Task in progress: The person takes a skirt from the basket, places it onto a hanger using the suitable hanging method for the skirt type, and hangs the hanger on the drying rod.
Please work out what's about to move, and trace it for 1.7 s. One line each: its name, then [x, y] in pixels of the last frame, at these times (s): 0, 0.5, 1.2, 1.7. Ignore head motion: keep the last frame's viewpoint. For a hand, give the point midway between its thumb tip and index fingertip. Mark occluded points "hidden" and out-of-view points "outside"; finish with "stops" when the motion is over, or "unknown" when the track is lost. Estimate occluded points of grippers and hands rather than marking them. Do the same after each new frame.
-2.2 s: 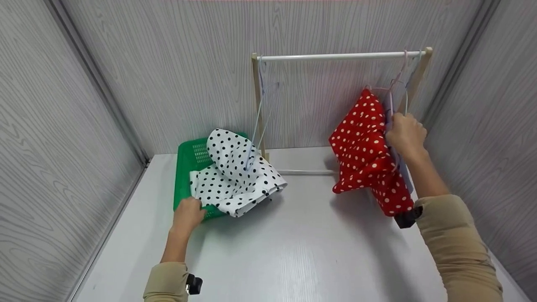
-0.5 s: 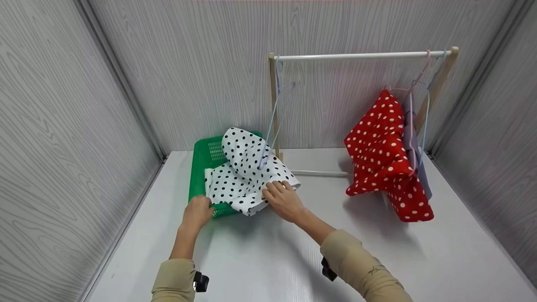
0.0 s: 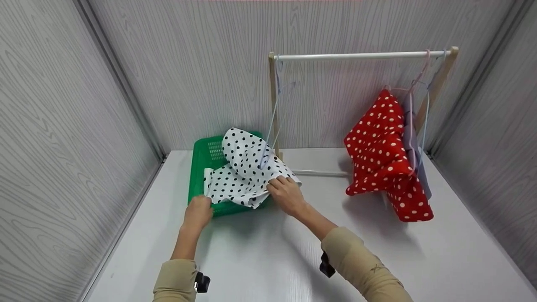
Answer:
white skirt with black polka dots: [249, 171] [250, 173] [263, 176] hidden
right hand: [266, 181] [280, 169] [307, 168] unknown

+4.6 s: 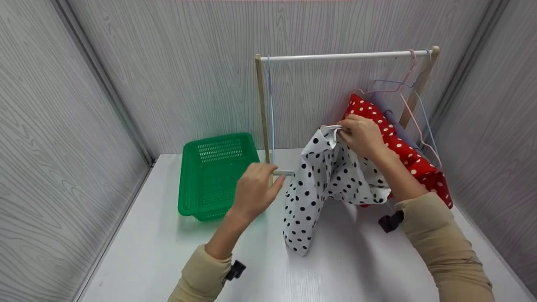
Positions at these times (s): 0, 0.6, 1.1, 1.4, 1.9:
white skirt with black polka dots: [327, 174] [317, 183] [302, 169] [303, 167] hidden
left hand: [275, 170] [301, 140] [274, 127] [265, 117] unknown
right hand: [335, 127] [332, 149] [359, 154] [362, 131] unknown

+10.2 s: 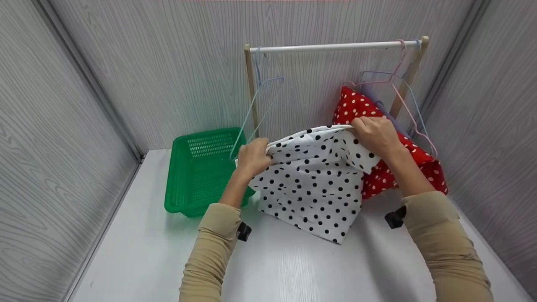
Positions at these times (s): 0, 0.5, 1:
right hand: [348, 124] [351, 153] unknown

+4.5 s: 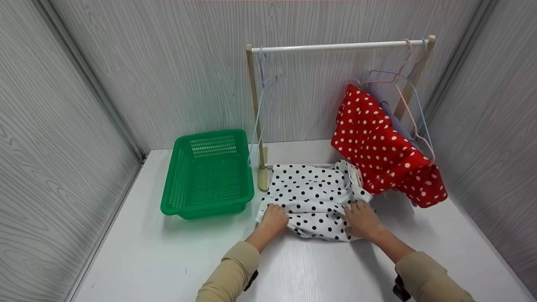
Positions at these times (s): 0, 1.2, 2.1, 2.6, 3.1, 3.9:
white skirt with black polka dots: [315, 200] [326, 194] [328, 194] [330, 189] [324, 192] [317, 198]
right hand: [344, 215] [300, 200] [305, 201] [298, 189] [295, 202] [310, 182]

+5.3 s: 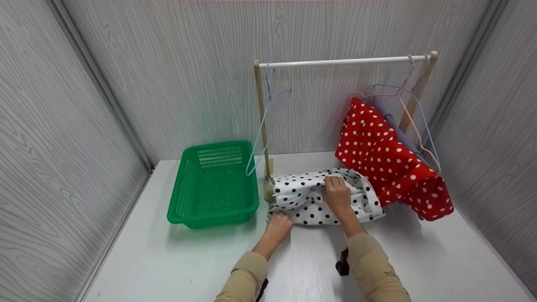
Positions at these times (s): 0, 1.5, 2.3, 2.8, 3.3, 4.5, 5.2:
left hand: [282, 223] [281, 206] [275, 221] [274, 225] [282, 230] [263, 221] [270, 208]
right hand: [324, 177] [314, 198] [343, 227] [358, 211] unknown

